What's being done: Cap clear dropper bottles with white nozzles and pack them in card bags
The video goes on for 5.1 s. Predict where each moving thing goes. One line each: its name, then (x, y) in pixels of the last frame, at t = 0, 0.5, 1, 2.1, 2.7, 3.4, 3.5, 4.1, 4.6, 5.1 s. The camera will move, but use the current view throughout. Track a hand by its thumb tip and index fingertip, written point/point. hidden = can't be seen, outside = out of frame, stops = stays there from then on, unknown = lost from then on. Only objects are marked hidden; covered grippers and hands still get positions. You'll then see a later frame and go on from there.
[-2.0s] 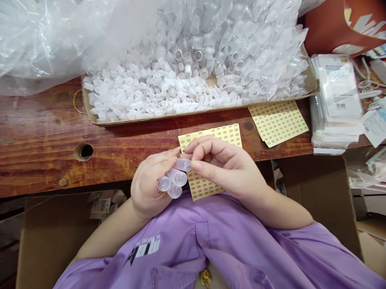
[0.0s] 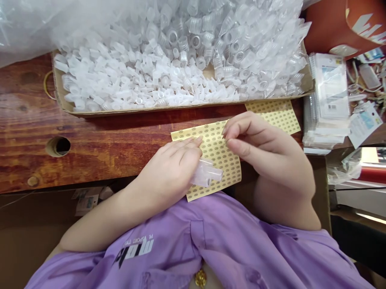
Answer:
yellow sticker sheet: (207, 158) (209, 158) (209, 158) (205, 148) (182, 100) (181, 103) (180, 104) (237, 97) (250, 111) (225, 145)
bunch of clear dropper bottles: (203, 173) (199, 174) (199, 173) (177, 191) (152, 187) (95, 56) (97, 59) (109, 67) (115, 72) (115, 72)
left hand: (188, 167)/(200, 156) (190, 168)/(200, 159) (197, 167)/(200, 157) (186, 180)/(193, 169) (161, 174)/(168, 162) (105, 56)/(101, 9) (114, 68)/(103, 5) (126, 81)/outside (131, 99)/outside unknown
right hand: (224, 145)/(226, 149) (209, 168)/(212, 172) (204, 165)/(210, 166) (236, 123)/(233, 107) (185, 130)/(186, 140) (203, 90)/(220, 61) (199, 92)/(215, 61) (274, 89)/(276, 80) (300, 117)/(300, 113) (259, 151)/(263, 144)

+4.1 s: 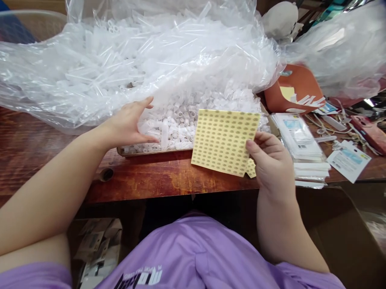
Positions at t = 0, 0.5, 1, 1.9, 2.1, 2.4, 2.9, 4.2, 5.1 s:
yellow sticker sheet: (224, 142) (237, 151) (217, 174) (223, 191) (222, 190) (224, 186) (223, 183) (198, 192) (198, 190)
left hand: (156, 136)/(150, 97) (158, 145)/(156, 99) (200, 178)/(192, 131) (211, 192)/(219, 184) (206, 193)/(218, 182) (205, 198)/(218, 183) (206, 200)/(219, 188) (115, 100)/(116, 101) (146, 107)/(146, 88)
right hand: (241, 140)/(243, 134) (263, 156)/(267, 153) (242, 180)/(245, 175) (213, 190)/(212, 188) (209, 191)/(210, 188) (211, 193)/(210, 192) (211, 193)/(211, 194) (202, 181)/(201, 183) (202, 177)/(202, 180)

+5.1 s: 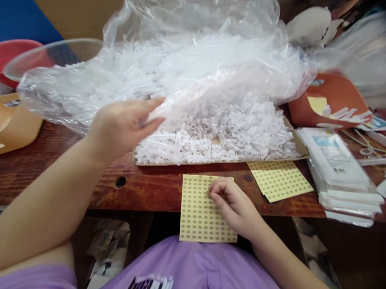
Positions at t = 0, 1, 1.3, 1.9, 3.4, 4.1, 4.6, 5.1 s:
clear dropper bottle: (145, 121) (206, 198) (205, 197) (205, 197) (206, 135) stops
left hand: (161, 122)/(162, 103) (201, 197)/(205, 198) (203, 196)/(206, 197) (208, 194)/(205, 196) (148, 89)/(131, 87) unknown
right hand: (213, 195)/(213, 197) (219, 202)/(221, 203) (216, 199)/(219, 201) (216, 199)/(219, 202) (218, 178)/(217, 171) (216, 177)/(214, 174) stops

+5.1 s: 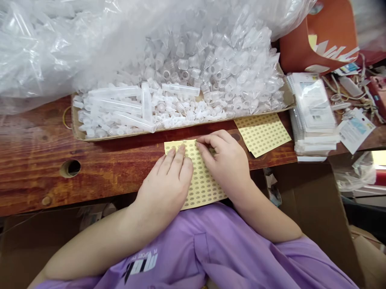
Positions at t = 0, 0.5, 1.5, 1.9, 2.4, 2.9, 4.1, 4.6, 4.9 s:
yellow sticker sheet: (194, 174) (194, 173) (197, 173) (203, 170) (209, 171) (209, 171) (200, 175) stops
clear dropper bottle: hidden hidden hidden (182, 175) (178, 156) (180, 156) (167, 86) stops
left hand: (183, 172)/(186, 159) (185, 174)/(187, 162) (193, 177)/(196, 162) (189, 173)/(198, 167) (161, 134)/(167, 146) (165, 135)/(169, 145) (167, 15)/outside unknown
right hand: (200, 143)/(197, 143) (200, 144)/(198, 143) (201, 143)/(201, 145) (219, 149)/(218, 149) (198, 176)/(202, 177) (197, 171)/(203, 172) (195, 159)/(194, 143) (198, 162)/(190, 147) (189, 152)/(186, 148)

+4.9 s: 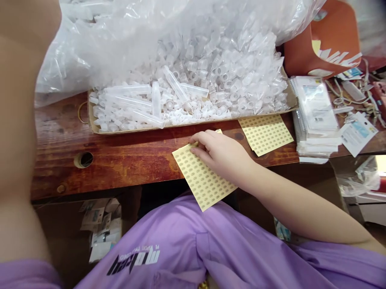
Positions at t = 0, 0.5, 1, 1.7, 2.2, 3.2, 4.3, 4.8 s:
clear dropper bottle: hidden (189, 172) (195, 174) (200, 177) (201, 177) (202, 177) (203, 178) (200, 177)

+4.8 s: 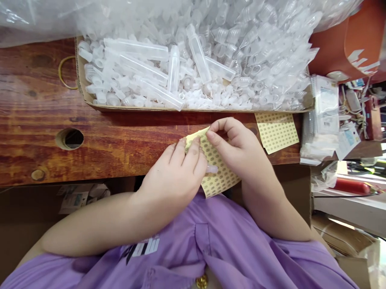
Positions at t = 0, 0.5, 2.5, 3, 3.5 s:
yellow sticker sheet: (213, 159) (238, 159) (224, 152) (216, 159) (223, 150)
clear dropper bottle: (209, 169) (178, 131) (236, 40) stops
left hand: (195, 165)/(200, 150) (196, 127)/(210, 114) unknown
right hand: (209, 135)/(209, 136) (240, 166)/(245, 166) (236, 132)/(234, 123) (225, 154)/(220, 138) (270, 129)/(262, 127)

